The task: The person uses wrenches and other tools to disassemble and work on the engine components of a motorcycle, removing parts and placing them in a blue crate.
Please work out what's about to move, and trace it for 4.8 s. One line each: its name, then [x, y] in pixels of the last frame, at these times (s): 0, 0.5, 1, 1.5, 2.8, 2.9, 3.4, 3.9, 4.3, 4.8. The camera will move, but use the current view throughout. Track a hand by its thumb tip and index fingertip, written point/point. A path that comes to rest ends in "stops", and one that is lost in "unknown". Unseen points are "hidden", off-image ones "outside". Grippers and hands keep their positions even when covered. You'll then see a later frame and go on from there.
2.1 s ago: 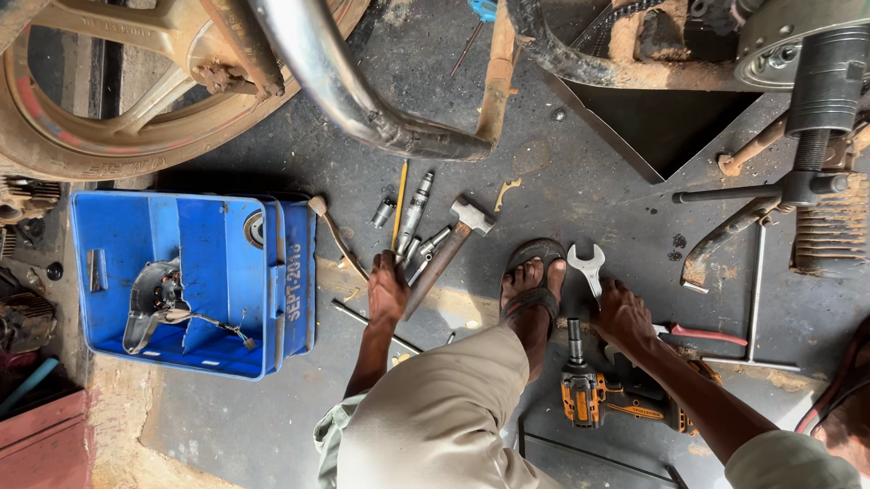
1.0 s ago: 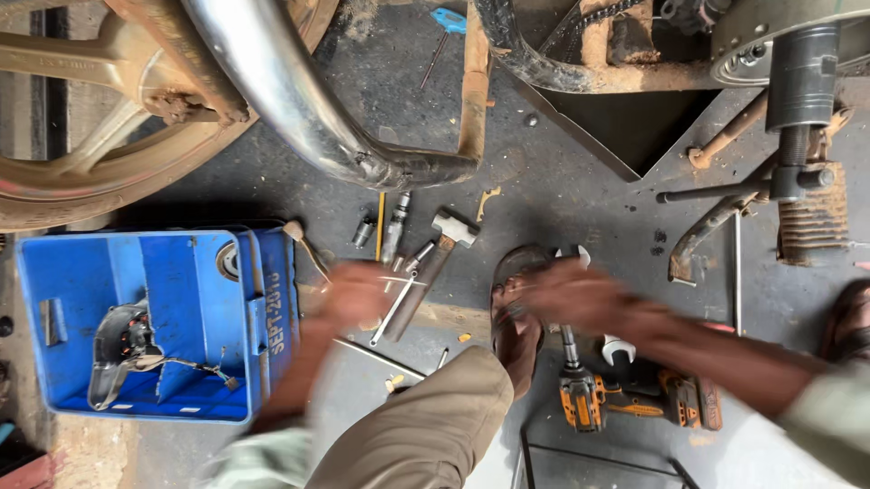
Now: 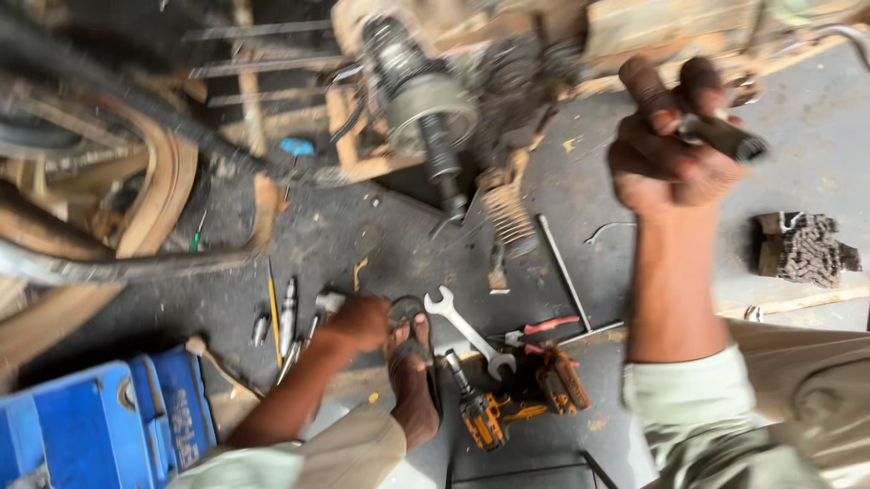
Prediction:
large double open-end wrench: [469, 333] [469, 333] [473, 318] [473, 318] [469, 327] [463, 322] [362, 261] [367, 163] [377, 146] [385, 120]
small steel socket: [722, 137] [514, 126] [481, 116] stops
black flywheel puller with T-handle: [443, 166] [443, 166] [443, 166] [443, 166] [443, 166] [443, 166] [443, 166] [443, 166] [449, 152] [464, 144]
left hand: [385, 327]/[379, 323] [487, 304]/[467, 315] [476, 310]/[464, 325] [472, 312]/[462, 325] [466, 315]/[458, 323] [455, 308]/[449, 315] [337, 293]/[342, 269] [319, 211]/[346, 161] [324, 189]/[357, 154] [342, 165]/[356, 148]
right hand: [704, 134]/[692, 128] [502, 135]/[501, 124] [482, 127]/[484, 109] [486, 129]/[483, 111] [481, 128]/[485, 116] [482, 127]/[487, 114] [486, 123]/[487, 110] stops

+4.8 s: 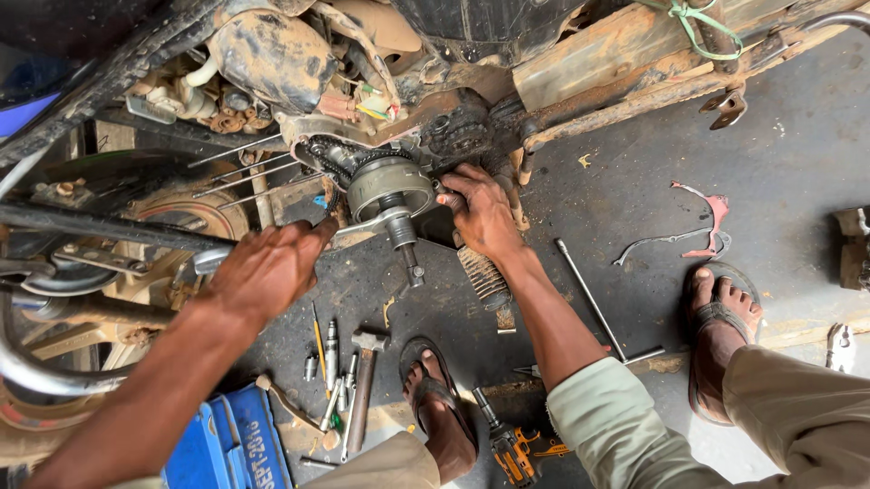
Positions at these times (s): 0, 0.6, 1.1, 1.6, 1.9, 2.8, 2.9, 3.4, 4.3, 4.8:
large double open-end wrench: [302, 238] [317, 183] [308, 258] [289, 222] [277, 219] [310, 219] [298, 214] [313, 204] [327, 170] [370, 146]
black flywheel puller with T-handle: [401, 230] [400, 232] [399, 232] [398, 231] [396, 230] [397, 230] [395, 231] [390, 228] [382, 229] [383, 238]
left hand: [296, 263]/[313, 243] [359, 221]/[363, 215] [287, 294]/[313, 247] [288, 241]/[295, 238] [296, 241]/[293, 238] [271, 249]/[303, 209] [273, 236]/[295, 204] [254, 130]/[255, 139] [369, 105]/[379, 138] [439, 156]/[439, 147]
right hand: [447, 196]/[444, 181] [442, 198]/[444, 184] [438, 198]/[442, 186] [440, 198]/[442, 181] [441, 197]/[443, 180] [439, 196]/[441, 181] [438, 196]/[441, 180] [445, 198]/[444, 181] [446, 200]/[445, 187] [460, 210]/[460, 203]

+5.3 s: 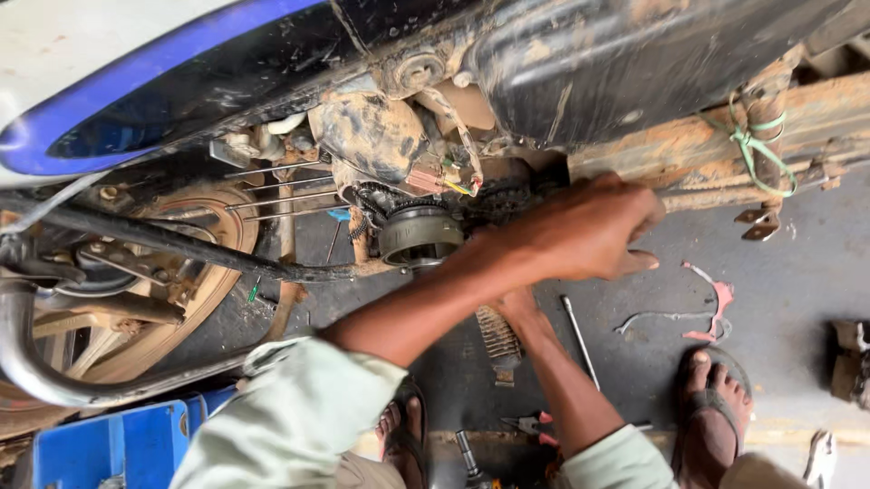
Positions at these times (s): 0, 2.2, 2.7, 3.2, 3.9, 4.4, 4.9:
large double open-end wrench: hidden hidden [412, 367] [404, 344] [409, 349] [410, 348] [395, 348]
round metal flywheel rotor: [420, 235] [420, 235] [420, 235] [419, 232] [433, 224] [433, 233] [443, 236]
left hand: [646, 267]/[614, 245] [640, 347]/[648, 314] [426, 349]/[427, 336] [379, 301]/[402, 295] [384, 303]/[406, 311] [388, 303]/[406, 306] [372, 305]/[387, 310]
right hand: [472, 256]/[476, 243] [540, 193]/[533, 182] [525, 229]/[517, 207] [436, 268]/[404, 267] [365, 302]/[407, 240] [351, 308]/[386, 244] [346, 363]/[396, 289]

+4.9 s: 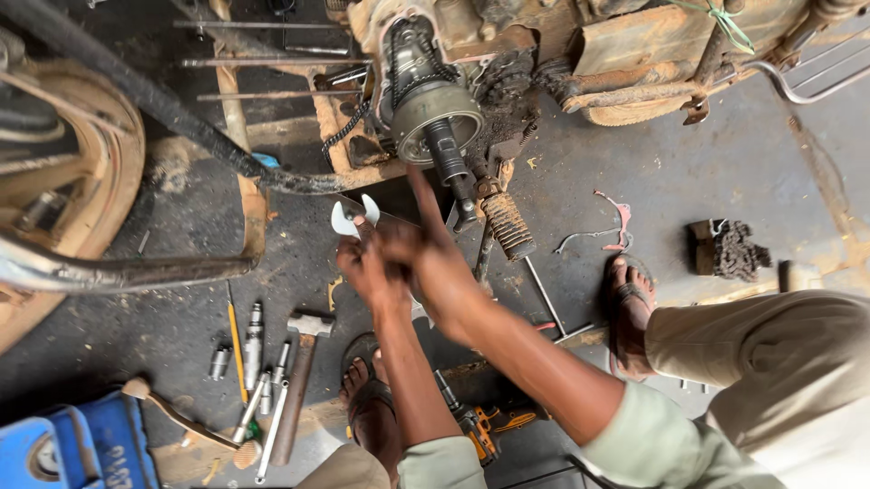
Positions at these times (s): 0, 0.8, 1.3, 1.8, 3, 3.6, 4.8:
large double open-end wrench: [385, 265] [383, 185] [418, 179] [365, 196] [377, 162] [343, 203] [380, 175]
black flywheel puller with T-handle: [449, 160] [449, 160] [449, 160] [449, 160] [449, 160] [407, 199] [415, 209]
left hand: [358, 217]/[370, 226] [256, 150]/[339, 178] [323, 107]/[396, 165] [261, 148]/[329, 179] [274, 109]/[340, 128] [247, 207]/[279, 218] [299, 148]/[329, 178]
right hand: [385, 239]/[422, 166] [481, 159]/[484, 135] [484, 157]/[482, 139] [502, 157]/[503, 134] [503, 152]/[492, 128] [495, 149]/[488, 129] [488, 157]/[481, 137]

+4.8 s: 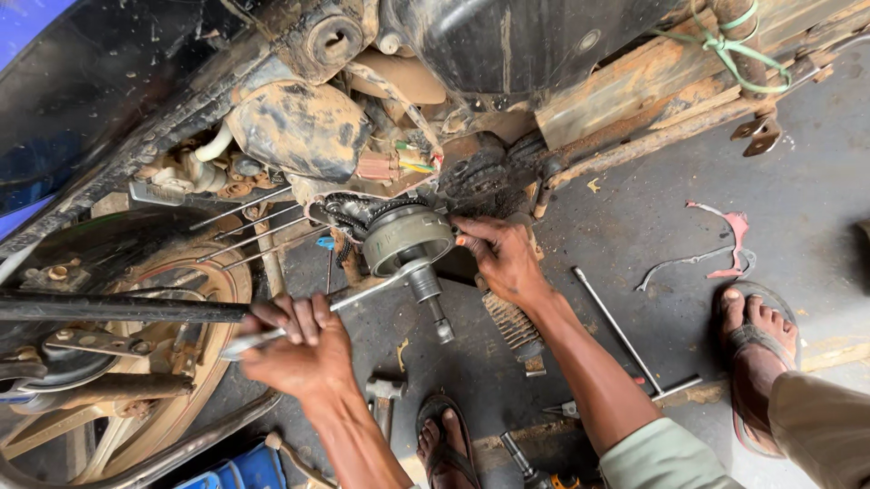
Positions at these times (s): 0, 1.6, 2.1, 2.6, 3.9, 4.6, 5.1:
large double open-end wrench: [326, 307] [561, 210] [324, 329] [351, 300] [352, 300] [289, 268] [302, 333]
small steel socket: hidden hidden hidden hidden hidden [469, 249] [470, 225]
black flywheel puller with T-handle: [423, 281] [417, 264] [430, 266] [444, 261] [443, 273] [419, 272] [419, 272]
left hand: [245, 316]/[271, 332] [641, 192]/[615, 207] [242, 360]/[269, 371] [279, 320]/[294, 328] [274, 315]/[300, 330] [146, 237]/[215, 274] [257, 256]/[308, 286]

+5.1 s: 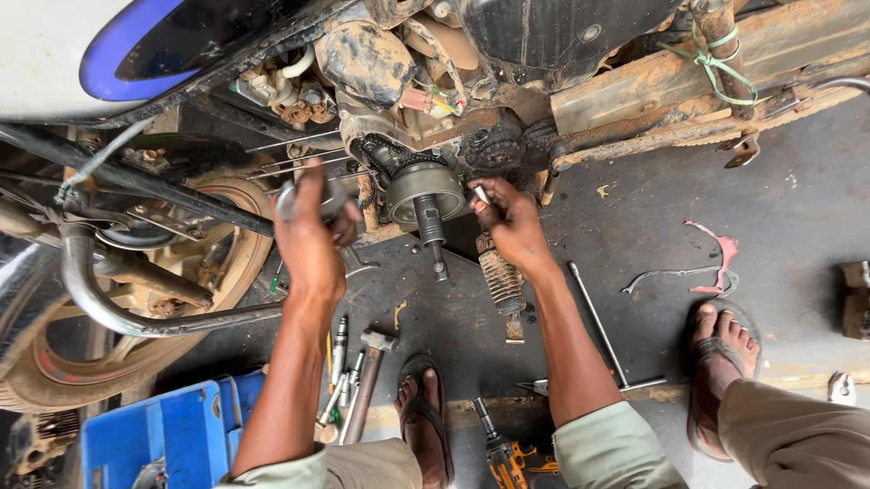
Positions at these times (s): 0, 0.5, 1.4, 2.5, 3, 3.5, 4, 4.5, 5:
large double open-end wrench: [333, 234] [319, 245] [351, 261] [361, 253] [349, 248] [347, 250] [339, 248] [351, 247] [362, 225]
small steel socket: [481, 196] [474, 201] [472, 202] stops
black flywheel puller with T-handle: [430, 227] [430, 227] [443, 241] [446, 245] [445, 245] [442, 247] [441, 248] [441, 248] [433, 243]
left hand: [312, 165]/[344, 199] [251, 211]/[290, 231] [286, 265]/[305, 276] [292, 256]/[311, 269] [279, 250]/[298, 259] [277, 248]/[300, 260] [272, 245]/[295, 257] [283, 246]/[307, 260] [323, 204]/[333, 228]

